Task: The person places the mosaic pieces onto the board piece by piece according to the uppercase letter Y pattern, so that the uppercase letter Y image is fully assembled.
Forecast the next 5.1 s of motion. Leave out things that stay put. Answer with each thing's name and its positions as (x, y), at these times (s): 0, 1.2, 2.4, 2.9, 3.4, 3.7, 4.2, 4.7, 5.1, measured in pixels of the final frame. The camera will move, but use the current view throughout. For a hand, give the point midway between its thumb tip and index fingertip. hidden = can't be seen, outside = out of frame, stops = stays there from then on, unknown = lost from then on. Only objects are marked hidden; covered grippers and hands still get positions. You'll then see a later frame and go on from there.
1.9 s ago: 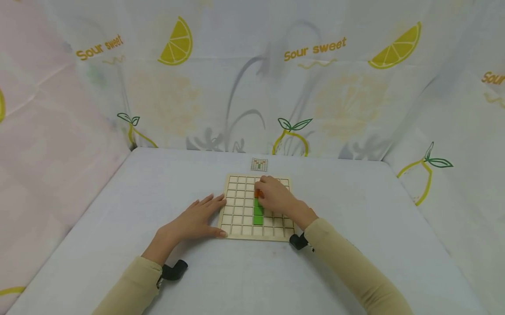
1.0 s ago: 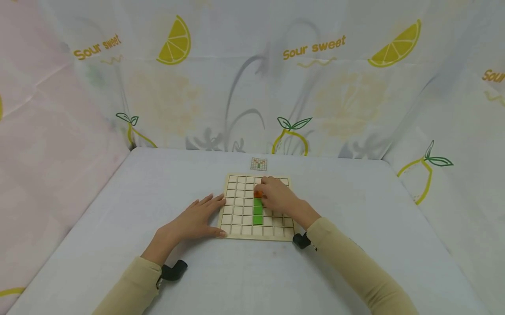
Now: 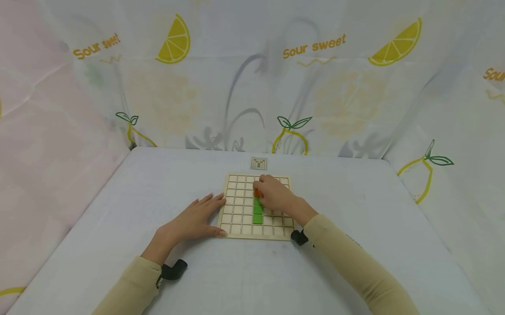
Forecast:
orange square mosaic tile: (257, 192) (257, 192) (248, 187) (244, 185) stops
right hand: (254, 195) (254, 196) (243, 188) (239, 188) (237, 187) (236, 187) (236, 187) (238, 187) (246, 186)

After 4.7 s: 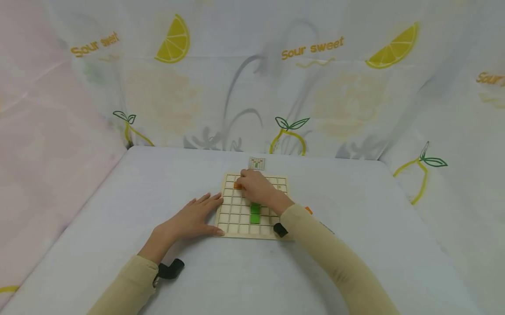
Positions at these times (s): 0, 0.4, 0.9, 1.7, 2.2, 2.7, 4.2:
right hand: (235, 187) (243, 186) (251, 192) (266, 196) (275, 198) (286, 201) (299, 211)

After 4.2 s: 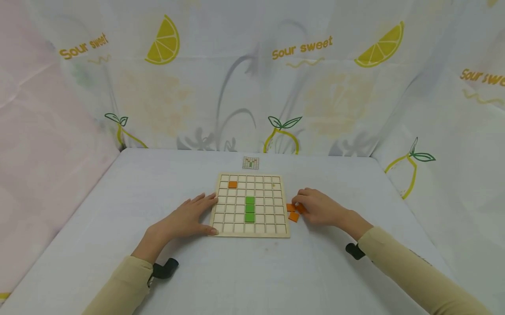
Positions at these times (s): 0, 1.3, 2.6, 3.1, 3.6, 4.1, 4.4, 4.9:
orange square mosaic tile: (301, 208) (297, 203) (279, 199) (271, 195) (265, 193) (259, 191) (254, 191) (248, 190)
right hand: (293, 209) (292, 207) (273, 201) (266, 198) (260, 196) (254, 194) (249, 194) (243, 192)

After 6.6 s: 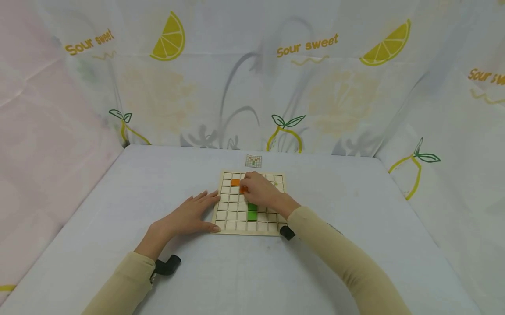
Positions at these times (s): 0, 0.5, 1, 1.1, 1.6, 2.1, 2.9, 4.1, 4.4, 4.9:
right hand: (238, 191) (242, 192) (248, 194) (249, 195) (259, 196) (270, 198) (281, 203) (287, 207) stops

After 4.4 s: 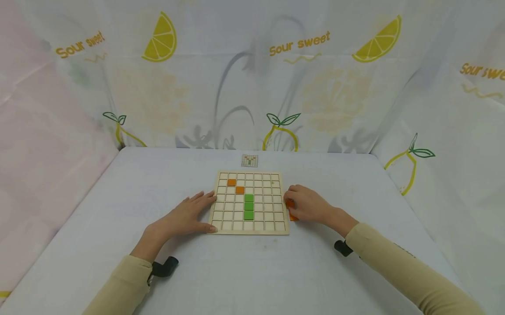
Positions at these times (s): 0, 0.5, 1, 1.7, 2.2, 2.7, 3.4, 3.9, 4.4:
orange square mosaic tile: (290, 204) (291, 203) (286, 197) (275, 192) (269, 189) (263, 189) (258, 190) stops
right hand: (285, 207) (285, 207) (280, 200) (270, 196) (263, 193) (257, 192) stops

